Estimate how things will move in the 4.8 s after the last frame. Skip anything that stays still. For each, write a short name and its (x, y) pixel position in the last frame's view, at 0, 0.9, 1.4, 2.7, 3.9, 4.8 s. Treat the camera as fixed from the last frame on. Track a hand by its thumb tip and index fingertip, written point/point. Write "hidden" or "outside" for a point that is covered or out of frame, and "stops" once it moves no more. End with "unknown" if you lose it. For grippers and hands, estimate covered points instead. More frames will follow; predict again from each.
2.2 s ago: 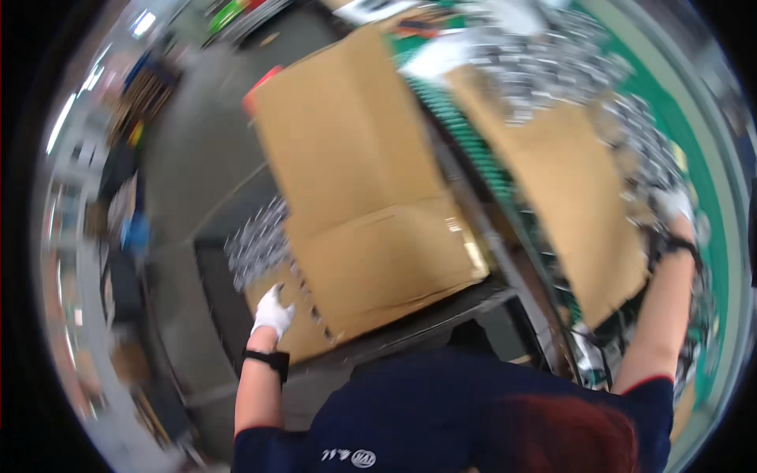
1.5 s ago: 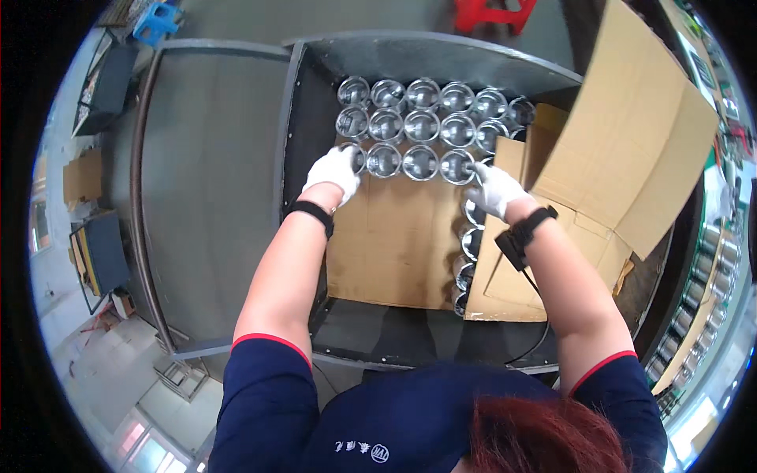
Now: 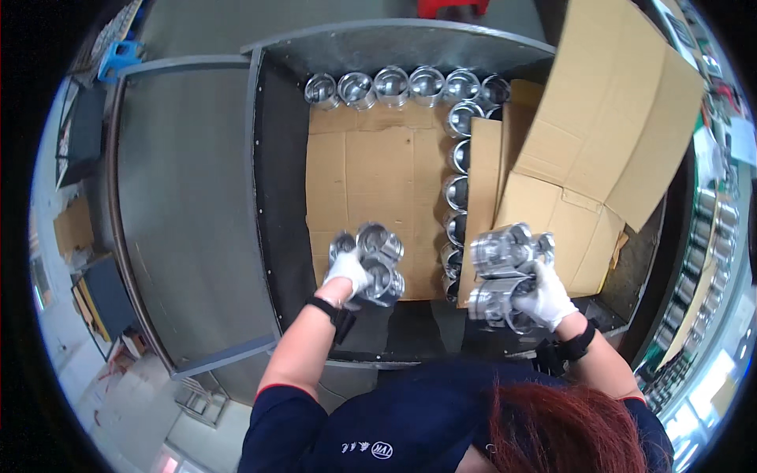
bunch of four silver pistons: (368, 265) (646, 338) (710, 285) stops
bunch of four silver pistons: (510, 278) (693, 356) (701, 361) hidden hidden hidden
silver piston: hidden hidden (679, 359) (663, 391) (650, 403) (652, 403)
left hand: (374, 273)/(366, 251) (635, 348)/(640, 324) (707, 290)/(708, 285) (621, 400)/(640, 377) (640, 406)/(657, 404) (644, 404)/(660, 404)
right hand: (513, 297)/(521, 270) (674, 358)/(682, 346) (682, 359)/(692, 346) (656, 403)/(660, 391) (629, 413)/(634, 401) (633, 409)/(634, 400)

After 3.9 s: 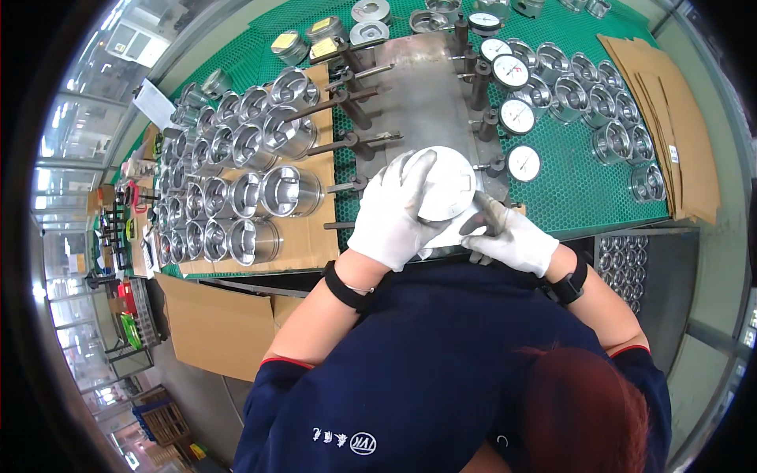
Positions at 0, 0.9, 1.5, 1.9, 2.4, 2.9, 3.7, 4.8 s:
silver piston: (439, 184) (444, 165) (592, 188) (582, 140) stops
silver piston: (254, 241) (254, 241) (254, 241) (253, 237) (304, 246) (435, 201) (445, 164) (595, 160)
left hand: (448, 219)/(435, 156) (449, 197)/(438, 133) (364, 195)/(338, 146) (268, 235)/(245, 223) (273, 243)/(277, 226) (419, 232)/(410, 173) (446, 202)/(430, 132) (306, 194)/(291, 190)
right hand: (471, 242)/(473, 194) (464, 231)/(479, 181) (606, 190)/(600, 161) (584, 146)/(576, 151) (545, 176)/(542, 134) (442, 246)/(439, 161) (459, 233)/(480, 183) (603, 180)/(601, 165)

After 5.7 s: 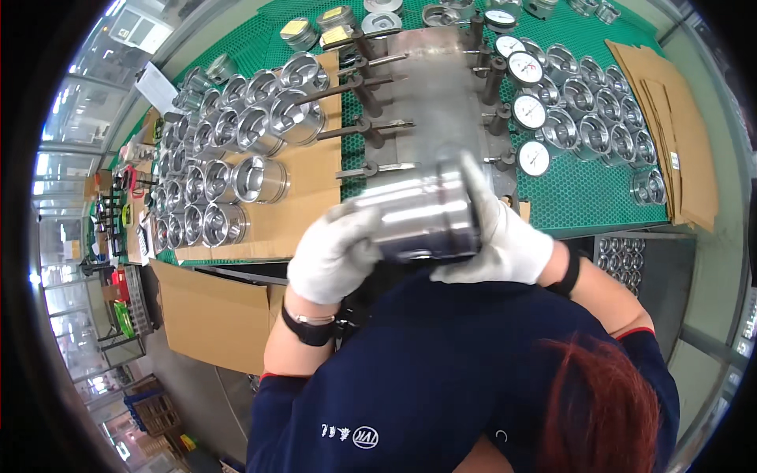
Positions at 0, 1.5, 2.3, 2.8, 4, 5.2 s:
silver piston: (420, 216) (457, 155) (522, 226) (456, 173) (456, 155) (457, 156)
left hand: (378, 223)/(382, 198) (454, 191)/(447, 120) (504, 277)/(493, 141) (467, 206)/(451, 135) (461, 191)/(440, 121) (457, 191)/(443, 122)
right hand: (459, 255)/(467, 159) (469, 223)/(485, 175) (513, 240)/(487, 210) (489, 225)/(488, 189) (467, 226)/(485, 177) (471, 223)/(487, 174)

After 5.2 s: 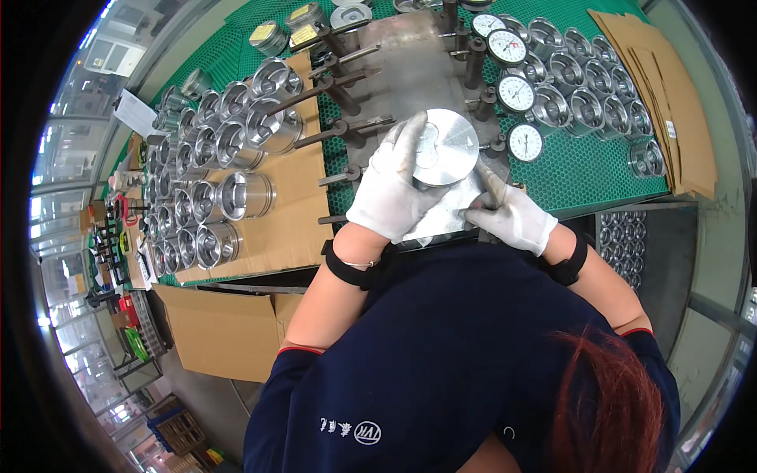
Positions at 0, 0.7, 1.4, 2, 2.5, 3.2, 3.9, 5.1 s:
silver piston: (442, 148) (441, 148) (449, 190) (662, 74) (627, 44) (621, 36) stops
silver piston: (246, 195) (246, 195) (246, 195) (246, 195) (246, 195) (241, 199) (408, 217) (440, 151)
left hand: (446, 185)/(423, 115) (448, 182)/(425, 114) (449, 196)/(429, 156) (328, 192)/(321, 175) (279, 222)/(274, 216) (255, 186)/(238, 198) (364, 204)/(394, 184) (450, 183)/(425, 114)
right hand: (465, 216)/(477, 161) (463, 214)/(475, 160) (480, 213)/(500, 138) (661, 87)/(656, 84) (628, 52)/(621, 49) (678, 103)/(667, 94) (432, 271)/(435, 145) (464, 215)/(476, 166)

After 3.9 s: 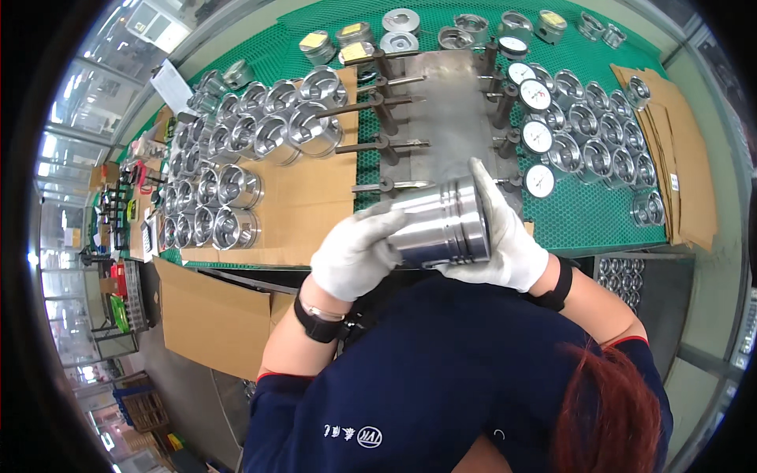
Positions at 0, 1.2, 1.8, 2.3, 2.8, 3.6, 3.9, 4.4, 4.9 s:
bunch of four silver pistons: (224, 208) (224, 208) (224, 208) (224, 208) (224, 208) (229, 205) (240, 209) (286, 211) hidden
silver piston: (438, 225) (471, 175) (472, 173) (554, 218) (637, 213) (628, 207) stops
silver piston: hidden hidden hidden hidden hidden hidden hidden (301, 246) (467, 249)
left hand: (399, 209)/(425, 198) (469, 209)/(459, 143) (469, 207)/(456, 142) (481, 235)/(494, 208) (374, 212)/(373, 203) (232, 218)/(232, 196) (246, 220)/(240, 200) (290, 241)/(289, 205) (461, 253)/(455, 202)
right hand: (446, 281)/(466, 170) (477, 240)/(493, 199) (476, 234)/(494, 196) (556, 234)/(544, 189) (630, 219)/(625, 220) (630, 251)/(625, 244) (630, 260)/(624, 253) (620, 188)/(625, 172) (467, 297)/(473, 173)

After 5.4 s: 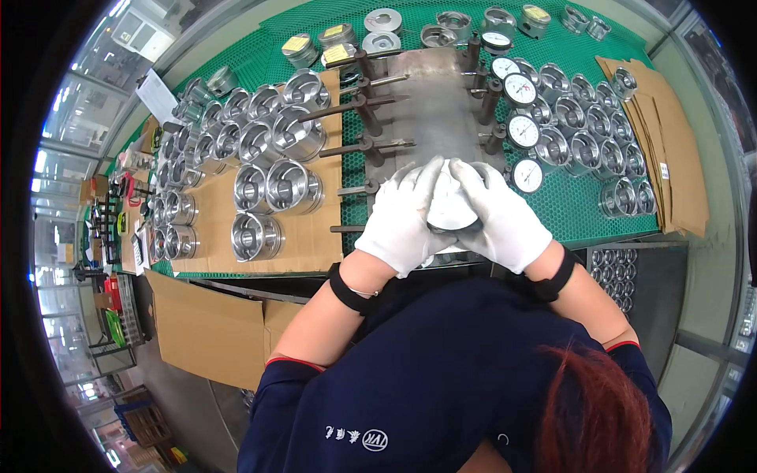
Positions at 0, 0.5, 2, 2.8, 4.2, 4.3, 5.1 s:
silver piston: (452, 197) (455, 177) (594, 192) stops
silver piston: (255, 236) (255, 236) (259, 238) (452, 209) (453, 173) (453, 172) (561, 195)
left hand: (448, 234)/(440, 157) (456, 209)/(443, 140) (266, 221)/(250, 229) (409, 233)/(399, 189) (452, 205)/(438, 140) (449, 202)/(439, 141) (440, 267)/(451, 245)
right hand: (460, 228)/(459, 158) (467, 240)/(480, 193) (598, 200)/(597, 201) (454, 248)/(460, 159) (467, 237)/(483, 190) (467, 237)/(483, 188) (558, 202)/(551, 205)

